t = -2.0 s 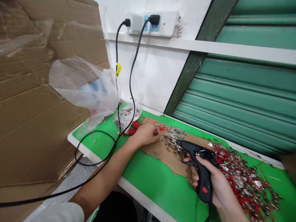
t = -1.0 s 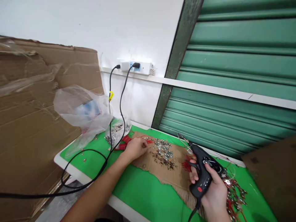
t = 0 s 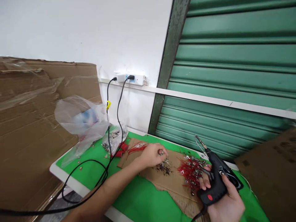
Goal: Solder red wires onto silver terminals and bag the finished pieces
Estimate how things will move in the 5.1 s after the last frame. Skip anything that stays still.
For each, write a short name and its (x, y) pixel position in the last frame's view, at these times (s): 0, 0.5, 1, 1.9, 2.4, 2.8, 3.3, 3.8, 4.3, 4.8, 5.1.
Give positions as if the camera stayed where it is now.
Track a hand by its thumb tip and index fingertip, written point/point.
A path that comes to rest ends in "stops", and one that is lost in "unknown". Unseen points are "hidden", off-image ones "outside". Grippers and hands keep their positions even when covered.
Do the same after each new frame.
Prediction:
black soldering gun: (218, 174) (199, 167) (197, 169) (199, 170) (198, 171) (198, 171) (197, 171) (195, 170) (192, 170) (182, 170) (179, 171)
left hand: (165, 155)/(167, 156) (151, 152)/(154, 150) (154, 154)/(155, 151) (152, 155)/(157, 155) (154, 157)/(156, 156) (155, 156)/(156, 157) (146, 152)/(148, 152) (148, 155)/(149, 155) (138, 147)/(140, 148) (138, 151)/(139, 152) (137, 152)/(139, 153)
right hand: (220, 174)/(214, 167) (199, 167)/(192, 162) (198, 169)/(189, 164) (200, 170)/(190, 163) (199, 168)/(189, 163) (198, 168)/(190, 164) (197, 168)/(189, 163) (196, 168)/(185, 165) (192, 167)/(184, 162) (179, 168)/(173, 167) (175, 169)/(169, 170)

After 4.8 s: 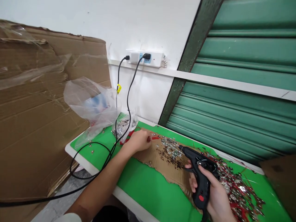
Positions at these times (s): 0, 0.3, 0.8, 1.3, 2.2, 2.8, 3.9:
black soldering gun: (201, 168) (196, 168) (193, 169) (189, 169) stops
left hand: (149, 142)/(150, 142) (149, 142)/(149, 144) (148, 145)/(150, 146) (148, 146)/(150, 146) stops
right hand: (197, 166)/(189, 163) (192, 165)/(183, 166) (190, 165)/(181, 167) (184, 164)/(177, 170) (184, 164)/(177, 170) (182, 163)/(176, 170) (182, 163)/(178, 165)

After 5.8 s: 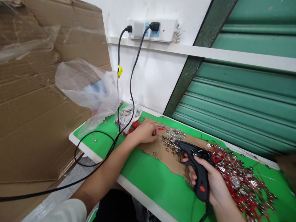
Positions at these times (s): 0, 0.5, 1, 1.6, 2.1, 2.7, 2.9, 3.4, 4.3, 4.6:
black soldering gun: (199, 161) (199, 161) (199, 161) (200, 162) (203, 162) (204, 164) (204, 164) (203, 164) (208, 162) (210, 162)
right hand: (192, 156)/(183, 159) (193, 156)/(183, 160) (192, 156)/(184, 160) (193, 156)/(184, 160) (197, 157)/(186, 158) (197, 159)/(188, 162) (197, 159)/(188, 162) (196, 158)/(188, 162) (201, 158)/(193, 159) (204, 158)/(196, 157)

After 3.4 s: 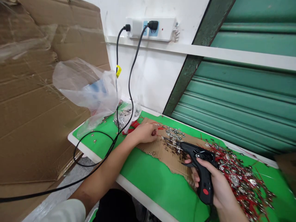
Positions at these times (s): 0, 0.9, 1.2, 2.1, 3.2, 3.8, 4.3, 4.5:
black soldering gun: (202, 163) (207, 161) (209, 161) (224, 163) (280, 177) (268, 175) (270, 175) (272, 177)
left hand: (155, 136)/(154, 137) (155, 136)/(155, 137) (156, 136)/(155, 137) (161, 137)/(162, 139) (181, 139)/(184, 138) (185, 142)/(186, 140) (189, 143)/(185, 139) (190, 143)/(184, 139)
right hand: (195, 157)/(187, 161) (200, 157)/(192, 158) (203, 158)/(196, 156) (226, 161)/(213, 153) (291, 184)/(265, 164) (276, 178)/(255, 163) (276, 178)/(258, 164) (280, 181)/(261, 167)

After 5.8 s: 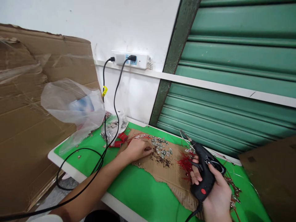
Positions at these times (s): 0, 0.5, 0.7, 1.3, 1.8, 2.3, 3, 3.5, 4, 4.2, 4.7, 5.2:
black soldering gun: (207, 165) (198, 166) (196, 166) (200, 168) (191, 165) (183, 168) stops
thin red wire: hidden hidden hidden (144, 138) (146, 147) stops
left hand: (152, 149)/(150, 148) (140, 138)/(141, 141) (141, 138)/(142, 138) (142, 137)/(143, 138) (144, 148)/(144, 149) (144, 149)/(145, 150) (142, 149)/(142, 150) stops
right hand: (209, 165)/(199, 157) (200, 163)/(189, 158) (199, 163)/(188, 158) (199, 167)/(189, 160) (187, 162)/(179, 160) (176, 165)/(170, 169) (174, 167)/(170, 175) (174, 167)/(170, 174) (173, 166)/(170, 174) (173, 166)/(169, 173) (173, 166)/(171, 175) (174, 166)/(168, 171)

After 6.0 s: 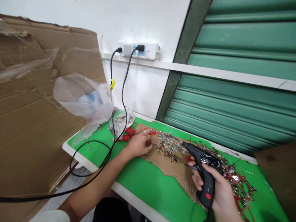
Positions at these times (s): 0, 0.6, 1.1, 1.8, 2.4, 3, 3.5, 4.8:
black soldering gun: (207, 166) (234, 171) (239, 172) (230, 170) (241, 172) (243, 172) (240, 171) (214, 165)
thin red wire: (155, 144) (173, 158) hidden hidden hidden hidden hidden hidden
left hand: (152, 144)/(151, 144) (172, 159)/(172, 159) (173, 146)/(175, 146) (166, 149)/(165, 149) (166, 149)/(169, 148) (169, 150)/(165, 147) (167, 149)/(167, 147) (146, 135)/(146, 137)
right hand: (202, 164)/(194, 159) (234, 173)/(222, 160) (241, 173)/(230, 161) (228, 170)/(220, 158) (242, 173)/(229, 162) (247, 174)/(232, 162) (243, 173)/(228, 161) (210, 164)/(203, 157)

